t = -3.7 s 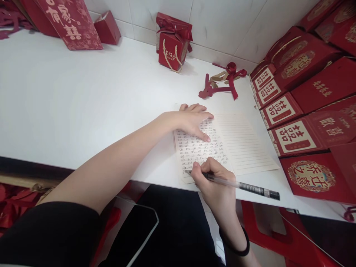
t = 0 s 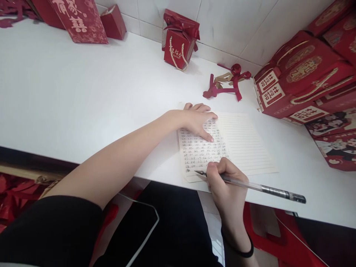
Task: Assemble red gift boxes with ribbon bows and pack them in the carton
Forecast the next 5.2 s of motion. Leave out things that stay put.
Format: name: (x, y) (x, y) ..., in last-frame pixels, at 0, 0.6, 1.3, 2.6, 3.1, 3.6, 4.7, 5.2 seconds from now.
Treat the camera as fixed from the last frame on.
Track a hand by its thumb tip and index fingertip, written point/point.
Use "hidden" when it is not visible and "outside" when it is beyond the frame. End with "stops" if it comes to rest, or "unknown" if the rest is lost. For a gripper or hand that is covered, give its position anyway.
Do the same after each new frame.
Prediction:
clear pen with black cap: (248, 185) (249, 187) (236, 175) (221, 156) (223, 156) (227, 157) (272, 198) (260, 179)
small red gift box with bow and gold cord: (180, 43) (180, 43) (180, 43) (180, 43) (180, 43) (180, 43) (180, 43) (177, 34)
left hand: (208, 141)/(217, 122) (210, 142)/(217, 121) (206, 117)/(206, 114) (206, 119)/(208, 114) (206, 119)/(208, 114) (206, 119)/(207, 114) (165, 64)/(166, 63) (182, 55)/(157, 32)
right hand: (209, 164)/(218, 184) (209, 168)/(224, 188) (199, 154)/(204, 163) (192, 152)/(203, 165) (194, 154)/(205, 165) (197, 154)/(211, 167) (262, 158)/(261, 173) unknown

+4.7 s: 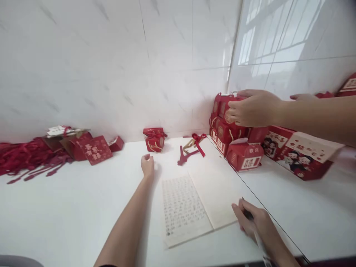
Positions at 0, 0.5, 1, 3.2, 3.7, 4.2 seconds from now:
clear pen with black cap: (257, 236) (245, 218) (236, 206) hidden hidden (237, 241)
left hand: (148, 153)/(148, 152) (157, 143)/(140, 139) (161, 148)/(147, 138) unknown

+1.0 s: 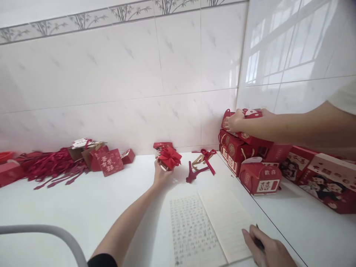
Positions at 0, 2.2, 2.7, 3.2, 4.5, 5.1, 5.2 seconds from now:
clear pen with black cap: (261, 248) hidden hidden outside outside outside outside

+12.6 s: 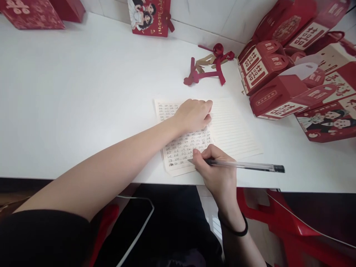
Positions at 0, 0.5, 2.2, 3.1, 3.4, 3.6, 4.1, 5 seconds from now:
clear pen with black cap: (236, 165) (237, 165) hidden hidden hidden (256, 188) (236, 182) (133, 170)
red floral gift box with loop tab: (32, 12) (32, 12) (32, 12) (17, 3) (64, 61) (90, 116) (85, 153) (89, 167)
left hand: (205, 115)/(207, 114) (205, 115)/(207, 114) (4, 37)/outside outside (33, 55)/(38, 67) (42, 125)/(42, 136) unknown

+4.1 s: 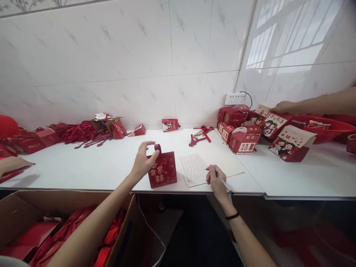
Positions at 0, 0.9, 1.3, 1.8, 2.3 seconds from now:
clear pen with black cap: (221, 180) (178, 166) (178, 166) (177, 165) (190, 173)
red floral gift box with loop tab: (162, 169) (166, 178) (165, 180) (165, 179) (171, 172)
left hand: (157, 151)/(154, 146) (161, 156)/(165, 155) (161, 155)/(167, 152) (161, 158)/(168, 151) (153, 164)/(151, 151)
right hand: (210, 165)/(206, 170) (168, 155)/(169, 156) (168, 157)/(170, 158) (169, 156)/(170, 158) (177, 162)/(180, 153)

